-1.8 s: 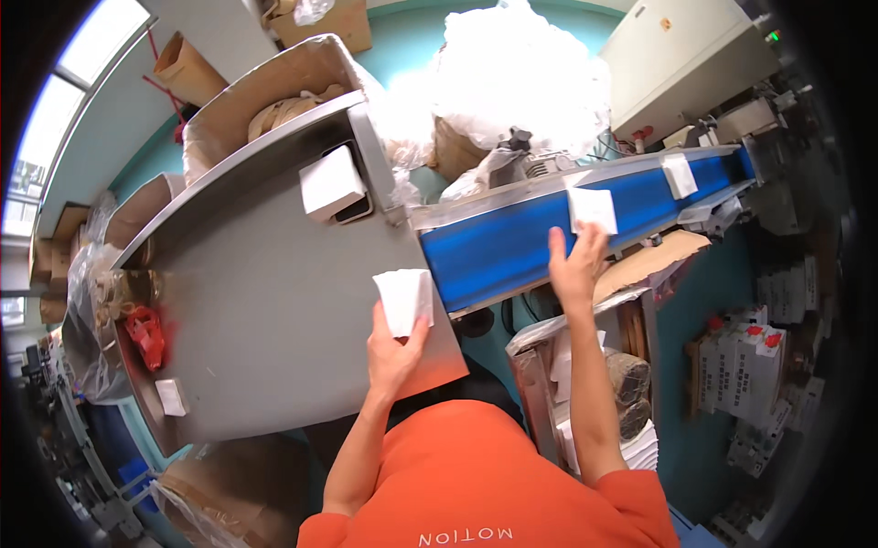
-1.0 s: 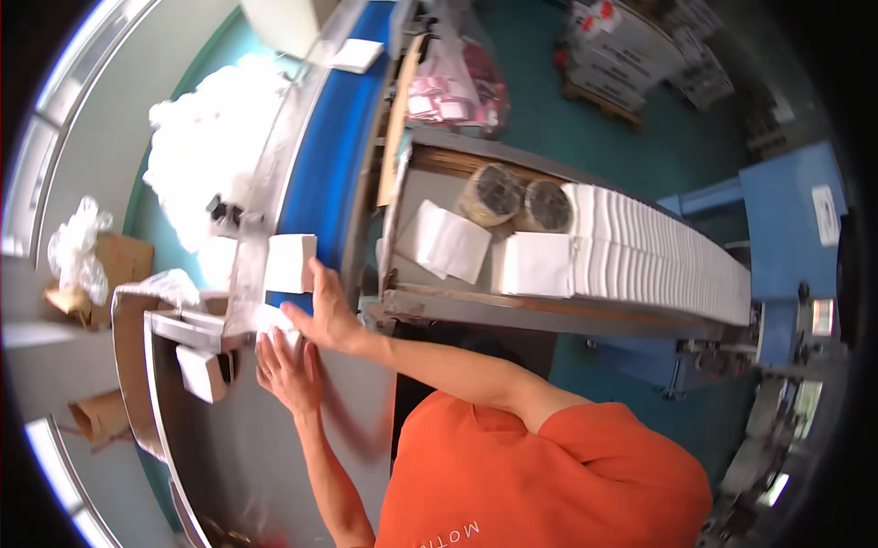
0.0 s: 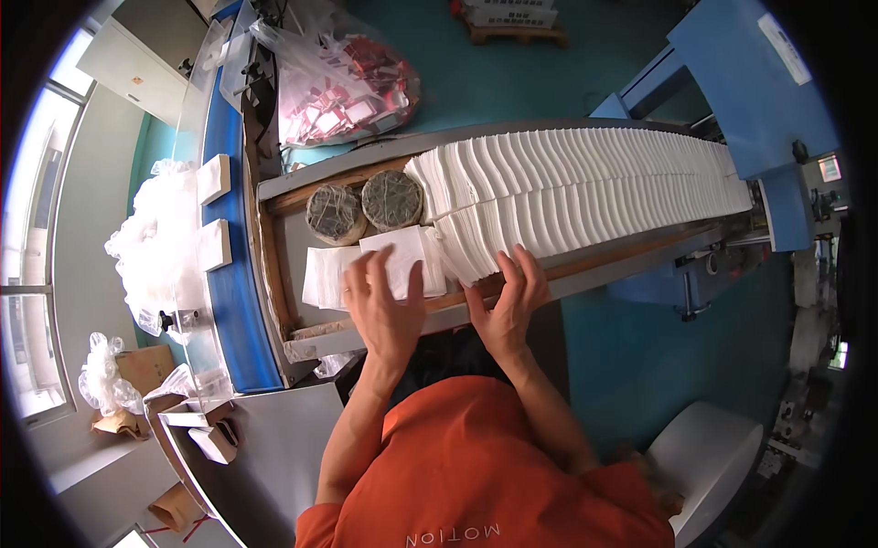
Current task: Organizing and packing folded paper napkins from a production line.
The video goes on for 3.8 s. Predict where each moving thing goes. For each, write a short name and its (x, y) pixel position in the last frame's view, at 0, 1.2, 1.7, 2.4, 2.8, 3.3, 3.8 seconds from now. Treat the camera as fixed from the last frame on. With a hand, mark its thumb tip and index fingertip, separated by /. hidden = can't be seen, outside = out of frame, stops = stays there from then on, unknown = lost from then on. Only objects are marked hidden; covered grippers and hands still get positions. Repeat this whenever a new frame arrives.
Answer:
small white napkin stack: hidden (449, 251) (422, 261) (215, 346) (238, 318) (209, 251) (209, 251)
left hand: (419, 270)/(385, 251) (464, 267)/(451, 275) (401, 280)/(396, 282) (232, 334)/(233, 333) (243, 318)/(243, 318) (470, 267)/(448, 255) (456, 267)/(446, 250)
right hand: (474, 283)/(500, 254) (478, 290)/(475, 284) (495, 272)/(505, 252) (493, 271)/(493, 261) (505, 265)/(510, 258) (492, 277)/(496, 267) (493, 278)/(501, 262)

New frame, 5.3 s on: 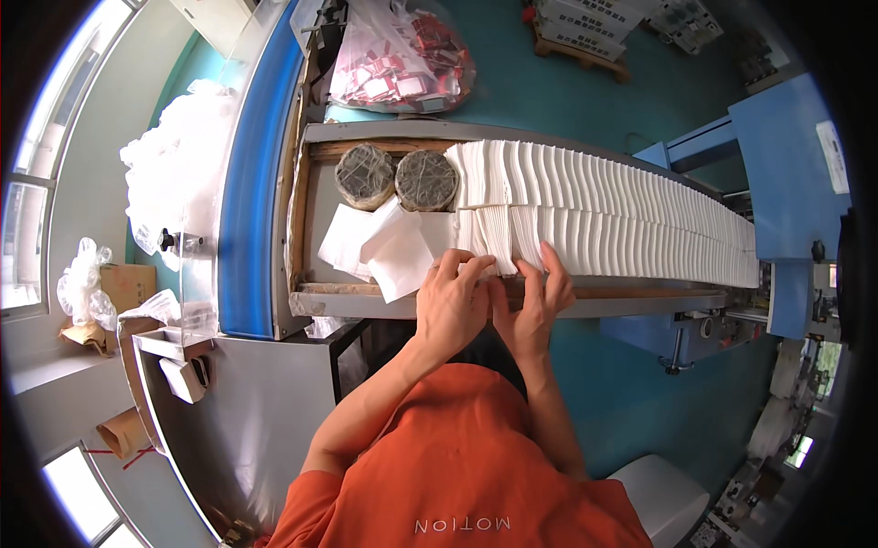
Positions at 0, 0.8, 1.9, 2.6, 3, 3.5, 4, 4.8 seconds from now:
small white napkin stack: (475, 247) (254, 298) (360, 23) (360, 23) (360, 23) (360, 23) (360, 23) hidden
small white napkin stack: hidden hidden hidden hidden (412, 241) (270, 365) (269, 366) (269, 351)
small white napkin stack: hidden hidden hidden hidden hidden hidden (274, 349) (233, 226)
left hand: (481, 286)/(490, 260) (249, 300)/(244, 283) (484, 272)/(480, 240) (470, 253)/(451, 198) (440, 258)/(353, 213) (286, 378)/(257, 363) (269, 376)/(255, 375) (273, 363)/(252, 364)
right hand: (501, 279)/(520, 263) (404, 325)/(413, 291) (515, 277)/(545, 260) (508, 275)/(544, 257) (509, 275)/(542, 262) (308, 368)/(289, 333) (259, 360)/(272, 350) (272, 336)/(275, 333)

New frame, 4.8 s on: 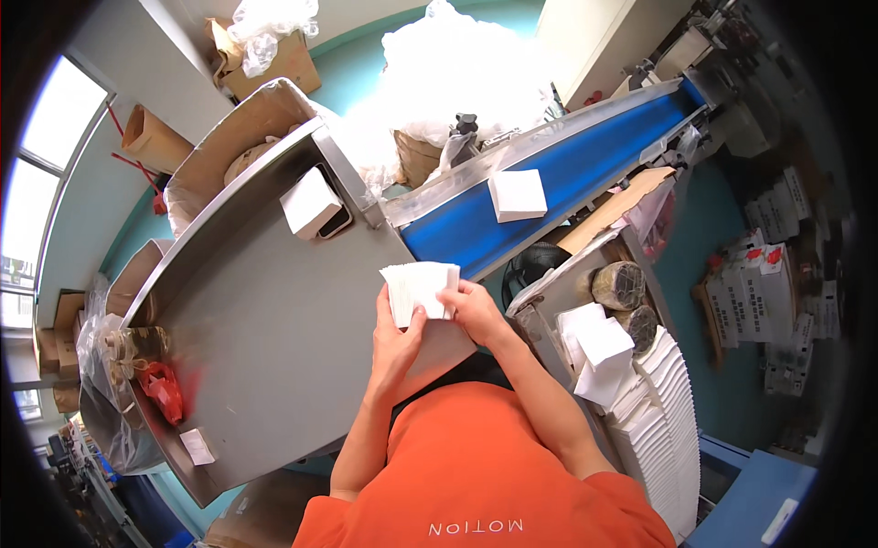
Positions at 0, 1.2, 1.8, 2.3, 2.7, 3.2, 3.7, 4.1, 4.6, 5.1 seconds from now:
small white napkin stack: (418, 290) (614, 192) (614, 192) hidden hidden hidden hidden hidden hidden hidden
loose bunch of white napkins: hidden (609, 387) (610, 387) (634, 399) (621, 397) (659, 519) outside hidden hidden hidden
left hand: (425, 308)/(393, 280) (591, 391)/(598, 337) (596, 389)/(592, 351) (623, 408)/(621, 375) (611, 395)/(604, 371) (682, 453)/(695, 429) outside outside outside (372, 543)/(372, 543)
right hand: (440, 287)/(432, 283) (623, 439)/(642, 452) (621, 438)/(634, 442) (596, 385)/(644, 396) (597, 403)/(649, 417) (611, 546)/outside outside outside (231, 536)/(225, 540) (310, 471)/(308, 470)

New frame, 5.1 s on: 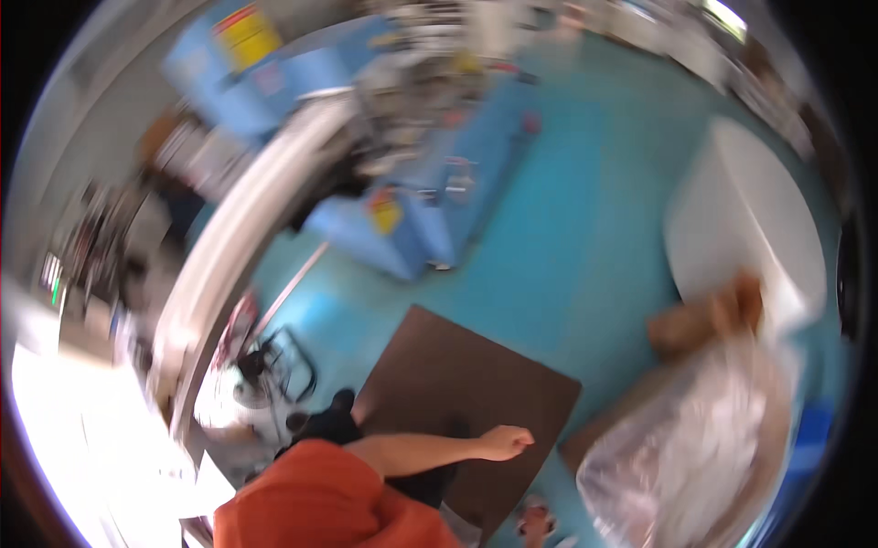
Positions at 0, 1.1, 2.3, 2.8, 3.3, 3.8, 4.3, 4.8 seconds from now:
round tape-wrapped weight: hidden (167, 393) (186, 344) stops
round tape-wrapped weight: (169, 366) (169, 366) (169, 383) (171, 397) stops
thick block of folded napkins: hidden (170, 337) (170, 337) (167, 343) (163, 364) (113, 344) outside hidden
left hand: (523, 445)/(530, 442) (186, 406)/(170, 391) (172, 375)/(177, 386) (155, 352)/(177, 360) (160, 373)/(173, 382) (121, 379)/(113, 382) outside (395, 417)/(407, 397)
right hand: (535, 509)/(538, 509) (209, 350)/(204, 336) (189, 304)/(192, 301) (188, 307)/(179, 305) (185, 332)/(186, 329) (132, 358)/(145, 345) outside/(637, 543) (499, 445)/(498, 449)

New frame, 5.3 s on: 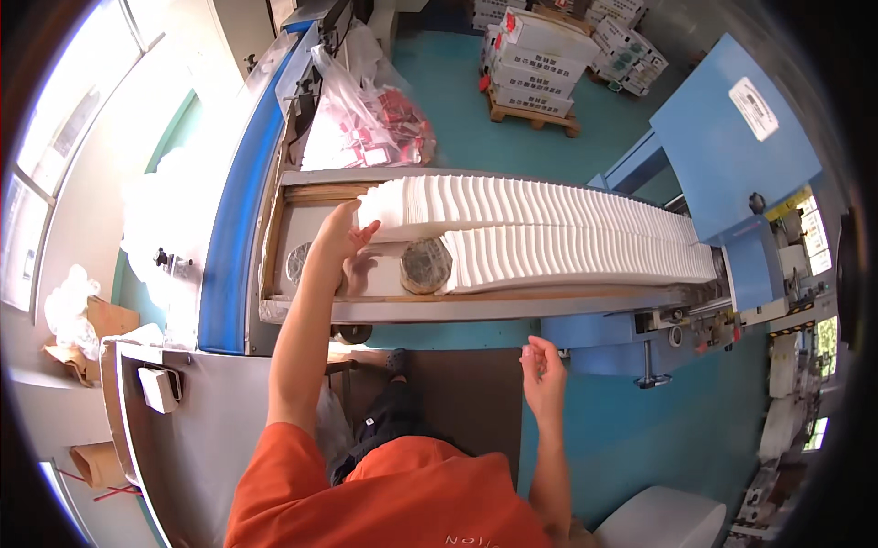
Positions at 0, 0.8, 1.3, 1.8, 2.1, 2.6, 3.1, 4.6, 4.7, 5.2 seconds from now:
long row of folded napkins: (480, 201) (480, 201) (480, 201) (480, 201) (480, 201) (480, 201) (518, 217) (253, 452) (243, 471) (210, 473)
left hand: (356, 196)/(360, 216) (402, 187)/(402, 196) (395, 196)/(392, 198) (418, 202)/(400, 204) (424, 197)/(403, 200) (412, 197)/(396, 197) (422, 204)/(390, 196) (234, 528)/(222, 528) (232, 545)/(224, 545) (224, 547)/outside
right hand: (524, 352)/(529, 343) (459, 285)/(463, 272) (611, 241)/(610, 239) (573, 260)/(581, 248) (573, 193)/(574, 189) (585, 205)/(588, 197) (637, 216)/(639, 217) (265, 409)/(260, 366) (239, 435)/(232, 394) (176, 427)/(166, 393)

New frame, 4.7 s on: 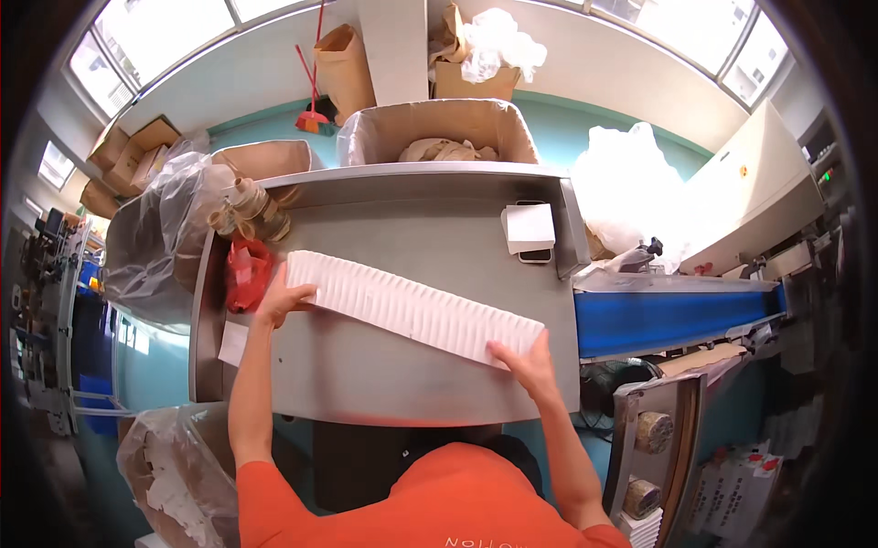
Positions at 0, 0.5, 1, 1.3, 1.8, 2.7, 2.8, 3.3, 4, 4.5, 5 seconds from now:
round tape-wrapped weight: (653, 432) (653, 432) (653, 432) (653, 432) (653, 432) (653, 432) (653, 432) (653, 432) (653, 432) (658, 443) outside
long row of folded napkins: (414, 310) (395, 253) (395, 223) (392, 221) (391, 205) stops
small white napkin stack: hidden hidden hidden hidden (522, 254) (557, 339) (553, 341) (562, 340) (649, 323) (649, 323) hidden
small white napkin stack: hidden hidden hidden hidden hidden hidden (565, 349) (624, 309) (624, 309) hidden hidden
small white napkin stack: hidden hidden hidden hidden hidden hidden hidden (577, 334) (677, 321) (677, 321) hidden
left hand: (316, 286)/(306, 264) (302, 262)/(291, 244) (297, 220)/(267, 221) (496, 261)/(508, 217) (487, 234)/(494, 202) (558, 363)/(526, 340) (561, 363)/(527, 337) (568, 364)/(542, 332) (607, 394)/(611, 370) (671, 454)/(672, 426) outside
right hand: (493, 346)/(526, 329) (476, 243)/(500, 221) (496, 210)/(503, 211) (497, 216)/(520, 215) (533, 261)/(540, 236) (561, 338)/(555, 342) (565, 345)/(554, 344) (565, 338)/(552, 336) (585, 373)/(580, 371) outside outside

